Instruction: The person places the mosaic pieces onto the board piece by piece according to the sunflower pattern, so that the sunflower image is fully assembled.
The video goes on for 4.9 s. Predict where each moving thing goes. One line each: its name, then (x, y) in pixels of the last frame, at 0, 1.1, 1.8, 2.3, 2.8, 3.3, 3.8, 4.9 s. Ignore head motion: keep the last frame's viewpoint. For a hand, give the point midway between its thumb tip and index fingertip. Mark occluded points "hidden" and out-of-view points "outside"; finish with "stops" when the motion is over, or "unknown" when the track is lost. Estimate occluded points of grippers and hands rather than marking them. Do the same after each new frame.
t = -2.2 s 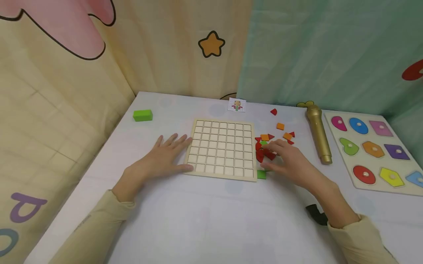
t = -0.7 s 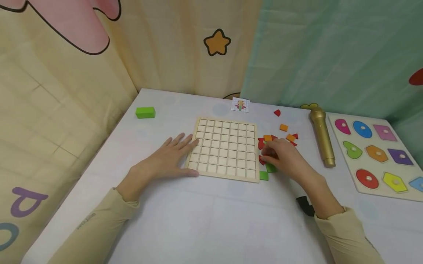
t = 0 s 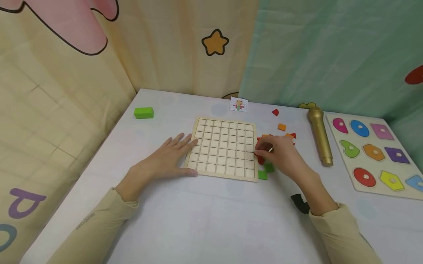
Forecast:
red quarter-circle tile: (258, 152) (244, 154) stops
red quarter-circle tile: hidden hidden (263, 147) (265, 148) (247, 149) (236, 153) stops
right hand: (254, 154) (243, 156) (262, 148) (262, 151) (244, 152) (233, 154) (236, 154) (251, 150)

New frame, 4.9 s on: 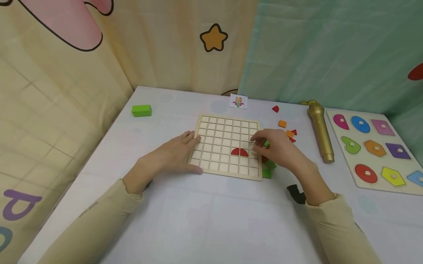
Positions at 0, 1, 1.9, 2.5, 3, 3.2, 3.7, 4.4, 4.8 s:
green square tile: hidden (266, 144) (237, 144) (226, 151) (230, 152) stops
red quarter-circle tile: hidden hidden hidden (275, 152) (275, 152) (275, 152) (275, 151) (275, 153) (253, 147)
right hand: (251, 148) (265, 145) (235, 145) (223, 152) (251, 142) (266, 145) (272, 153) (274, 151) (251, 145)

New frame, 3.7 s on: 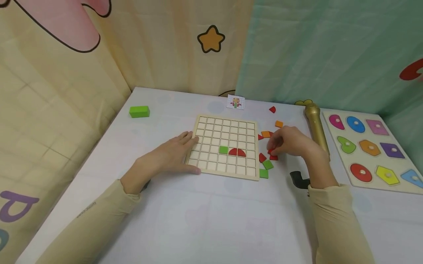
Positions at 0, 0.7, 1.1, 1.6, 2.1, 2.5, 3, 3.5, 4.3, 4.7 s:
red quarter-circle tile: (272, 151) (272, 153) (250, 147) (221, 149) stops
red quarter-circle tile: (274, 158) (274, 158) (274, 158) (274, 158) (274, 158) (274, 158) (278, 155) (279, 154) (248, 143) (213, 146)
right hand: (269, 153) (271, 151) (248, 145) (218, 145) (226, 143) (268, 151) (275, 157) (277, 154) (247, 145) (211, 143)

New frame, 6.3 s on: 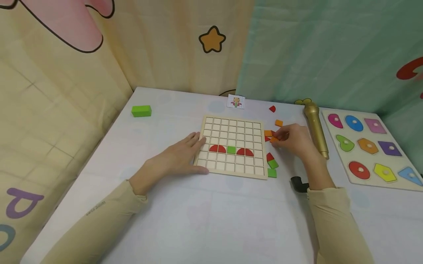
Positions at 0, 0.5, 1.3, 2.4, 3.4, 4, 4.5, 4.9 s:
orange square tile: (274, 139) (262, 136) (233, 142) stops
red triangle tile: (274, 133) (274, 133) (274, 133) hidden (269, 131) (226, 137) (223, 141) (223, 141)
right hand: (273, 141) (261, 137) (231, 142) (268, 128) (267, 129) (223, 137) stops

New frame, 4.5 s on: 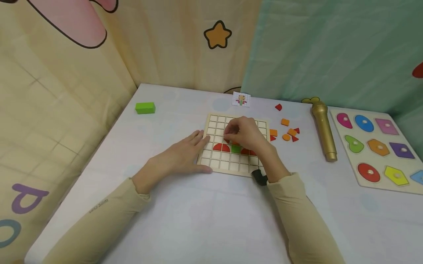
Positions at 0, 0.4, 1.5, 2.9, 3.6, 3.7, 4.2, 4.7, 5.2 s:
red triangle tile: (297, 130) (297, 130) hidden (287, 128) (247, 142) stops
right hand: (223, 136) (224, 137) (294, 121) (286, 126) (246, 139) (245, 140) (244, 140) (261, 128) (284, 129)

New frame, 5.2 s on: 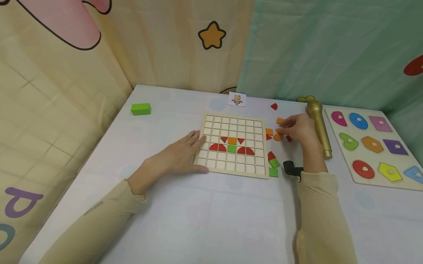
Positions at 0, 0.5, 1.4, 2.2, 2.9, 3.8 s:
orange square tile: (280, 131) (277, 132) (276, 132) (245, 136) (244, 136) (241, 135)
right hand: (280, 128) (277, 132) (276, 129) (241, 141) (241, 137) (240, 132)

